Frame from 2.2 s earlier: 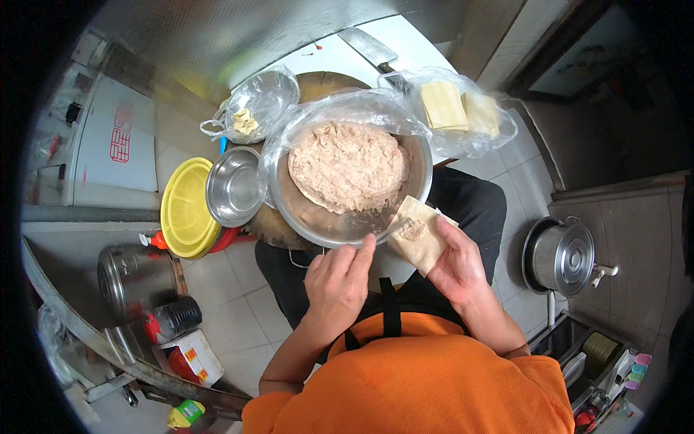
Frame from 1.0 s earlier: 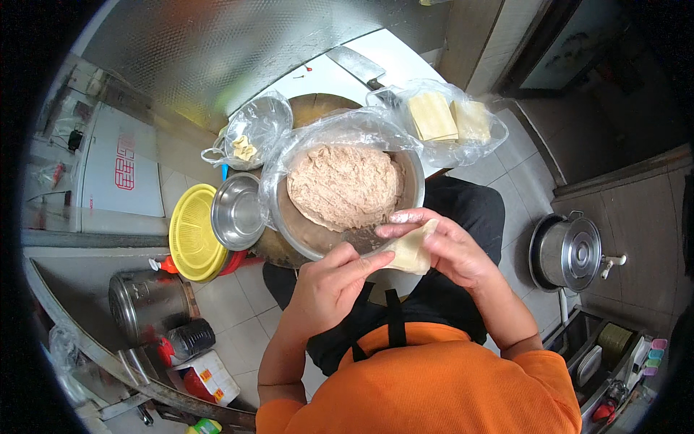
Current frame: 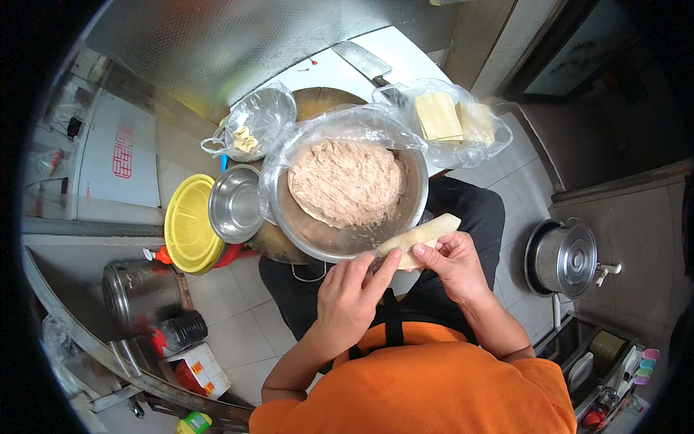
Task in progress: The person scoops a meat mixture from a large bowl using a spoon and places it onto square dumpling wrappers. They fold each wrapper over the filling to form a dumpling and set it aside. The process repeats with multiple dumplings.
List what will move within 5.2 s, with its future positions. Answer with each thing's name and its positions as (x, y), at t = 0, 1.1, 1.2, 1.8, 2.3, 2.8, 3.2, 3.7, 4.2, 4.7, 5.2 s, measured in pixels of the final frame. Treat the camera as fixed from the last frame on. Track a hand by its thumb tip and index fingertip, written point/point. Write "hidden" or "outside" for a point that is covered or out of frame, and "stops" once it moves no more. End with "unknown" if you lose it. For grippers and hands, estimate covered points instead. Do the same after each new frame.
metal spoon: (374, 258) (357, 282) (344, 274) (239, 229) (341, 261) (355, 255) (340, 230) (404, 235) (350, 231) (241, 132) (235, 199)
square dumpling wrapper: (416, 241) (420, 257) (418, 253) (388, 255) (387, 262) (396, 237) (387, 217) (392, 207) (359, 240) (250, 144) (253, 146)
left hand: (370, 276)/(392, 247) (342, 290)/(347, 267) (326, 287)/(330, 265) (233, 243)/(234, 233) (333, 269)/(330, 260) (392, 272)/(378, 252) (360, 219)/(365, 221) (383, 231)/(390, 217) (346, 234)/(341, 227) (247, 146)/(240, 149) (246, 202)/(244, 201)
right hand: (417, 248)/(408, 243) (429, 262)/(423, 254) (433, 255)/(428, 249) (387, 246)/(378, 242) (385, 256)/(373, 252) (405, 226)/(393, 212) (405, 217)/(399, 207) (396, 221)/(395, 209) (392, 254)/(386, 233) (460, 230)/(459, 214) (459, 150)/(463, 146)

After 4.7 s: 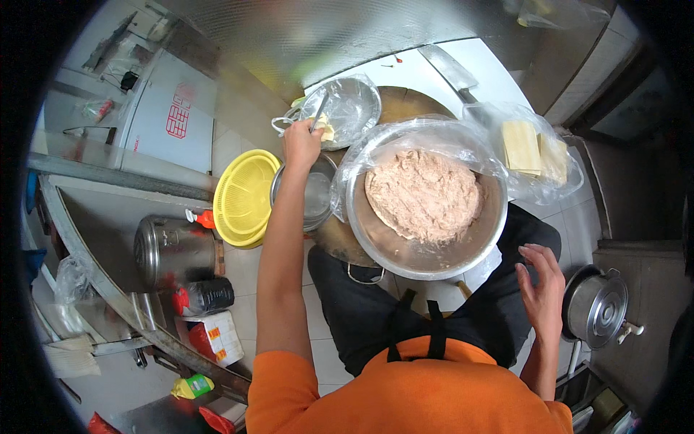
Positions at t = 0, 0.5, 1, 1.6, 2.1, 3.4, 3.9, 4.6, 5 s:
metal spoon: (317, 117) (307, 188) (359, 240) (471, 280) (447, 255) (401, 221) (442, 271) (435, 267) (424, 270)
square dumpling wrapper: hidden (520, 144) (516, 139) (523, 230) (491, 283) (467, 280) (492, 269) (479, 269) (480, 269)
left hand: (321, 133)/(312, 134) (319, 194)/(316, 192) (374, 248)/(373, 245) (486, 286)/(495, 272) (471, 259)/(477, 241) (396, 242)/(397, 232) (422, 280)/(437, 268) (416, 280)/(435, 266) (416, 280)/(438, 264)
right hand: (522, 266)/(525, 250) (534, 184)/(539, 181) (520, 154)/(525, 155) (549, 231)/(532, 213) (521, 291)/(514, 284) (485, 284)/(471, 262) (506, 265)/(490, 247) (495, 262)/(479, 246) (495, 263)/(480, 246)

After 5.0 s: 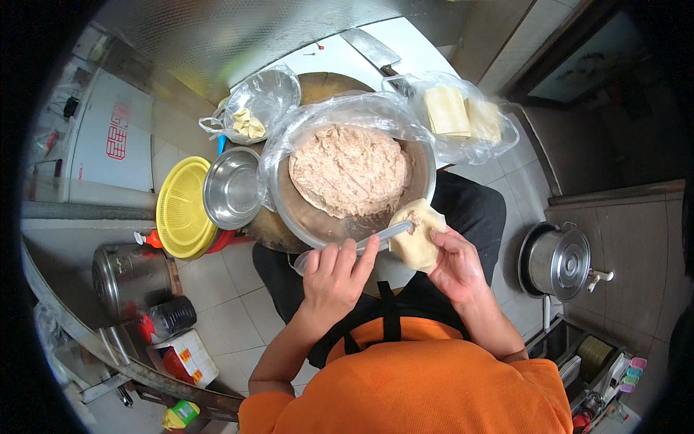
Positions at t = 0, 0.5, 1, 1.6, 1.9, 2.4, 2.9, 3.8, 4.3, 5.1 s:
metal spoon: (359, 245) (383, 253) (367, 255) (311, 193) (345, 225) (376, 247) (384, 265) (381, 251) (363, 252) (369, 271)
square dumpling wrapper: (418, 235) (419, 234) (420, 246) (420, 250) (425, 239) (425, 235) (423, 243) (417, 250) (408, 235) (416, 237)
left hand: (353, 257)/(372, 236) (366, 273)/(380, 251) (354, 270)/(362, 253) (309, 219)/(311, 201) (328, 253)/(340, 230) (360, 267)/(382, 244) (367, 275)/(381, 257) (365, 274)/(386, 254) (369, 266)/(386, 241) (379, 273)/(390, 250)
right hand: (433, 227)/(415, 214) (440, 220)/(421, 214) (441, 228)/(420, 223) (438, 228)/(413, 223) (446, 221)/(422, 216) (447, 215)/(419, 208) (443, 221)/(415, 219) (410, 254)/(402, 224) (419, 231)/(407, 229) (420, 249)/(422, 203)

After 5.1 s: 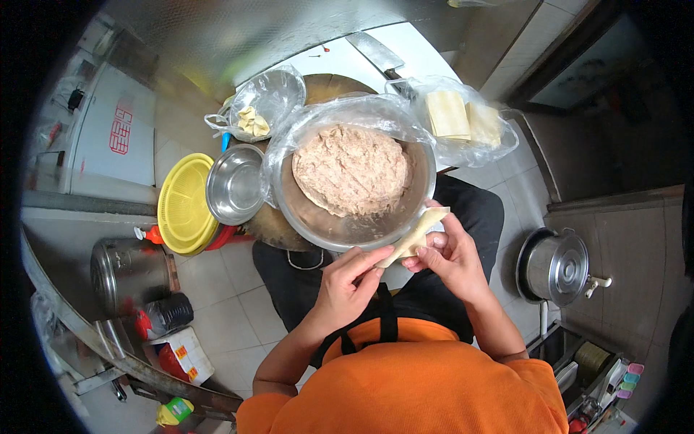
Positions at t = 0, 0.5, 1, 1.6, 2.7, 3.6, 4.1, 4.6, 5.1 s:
metal spoon: (369, 268) (372, 275) (220, 212) (353, 236) (335, 211) (374, 214) (226, 98) (222, 130) (256, 237)
square dumpling wrapper: (415, 235) (412, 252) (419, 235) (402, 241) (388, 195) (381, 221) (241, 113) stops
left hand: (378, 270)/(389, 248) (372, 283)/(379, 250) (227, 215)/(230, 206) (338, 248)/(344, 235) (362, 197)/(361, 194) (371, 223)/(368, 210) (232, 111)/(226, 111) (233, 145)/(226, 133) (273, 247)/(264, 224)
right hand: (418, 247)/(422, 203) (413, 258)/(403, 249) (418, 228)/(411, 223) (402, 228)/(392, 227) (406, 196)/(401, 185) (391, 234)/(382, 215) (460, 222)/(460, 197) (471, 173)/(474, 159) (440, 134)/(448, 131)

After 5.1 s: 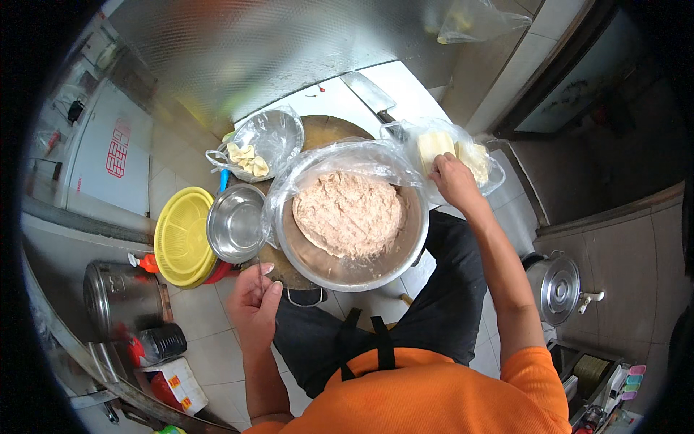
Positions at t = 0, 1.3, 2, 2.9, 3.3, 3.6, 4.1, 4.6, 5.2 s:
metal spoon: (260, 277) (307, 281) (319, 283) (374, 269) (372, 268) (368, 285) (283, 210) (321, 252) (331, 258)
square dumpling wrapper: (435, 150) (436, 152) (447, 143) (391, 298) (394, 294) (395, 303) (404, 303) (397, 294) (406, 289)
left hand: (277, 287)/(267, 265) (321, 297)/(316, 274) (331, 303)/(328, 279) (385, 280)/(378, 278) (383, 291)/(377, 275) (382, 301)/(376, 276) (276, 232)/(277, 221) (307, 269)/(315, 249) (318, 273)/(329, 254)
right hand: (431, 174)/(438, 171) (436, 157)/(440, 157) (462, 133)/(460, 139) (407, 282)/(383, 282) (407, 291)/(389, 281) (399, 296)/(385, 291) (412, 289)/(394, 292) (408, 275)/(391, 273) (424, 269)/(404, 262)

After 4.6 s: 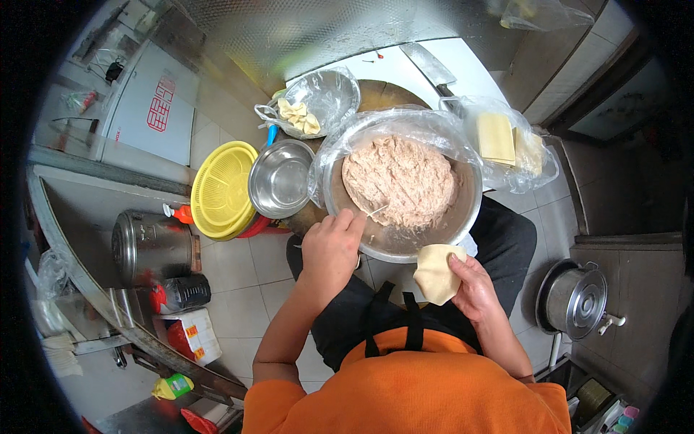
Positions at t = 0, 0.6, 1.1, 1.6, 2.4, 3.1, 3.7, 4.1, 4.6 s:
metal spoon: (367, 217) (377, 225) (400, 255) (342, 171) (406, 250) (395, 258) (378, 229) (376, 214) (423, 255)
square dumpling wrapper: (438, 272) (447, 268) (446, 252) (450, 251) (448, 246) (443, 246) (449, 239) (470, 238) (455, 250)
left hand: (349, 233)/(360, 213) (360, 238)/(375, 220) (393, 266)/(418, 246) (327, 190)/(336, 174) (399, 263)/(420, 242) (384, 268)/(392, 253) (367, 245)/(372, 230) (361, 216)/(366, 209) (410, 265)/(426, 238)
right hand: (451, 255)/(434, 250) (468, 251)/(449, 240) (470, 234)/(448, 226) (473, 234)/(450, 224) (475, 230)/(452, 221) (465, 227)/(440, 219) (475, 224)/(449, 214) (495, 221)/(467, 210) (489, 225)/(448, 225)

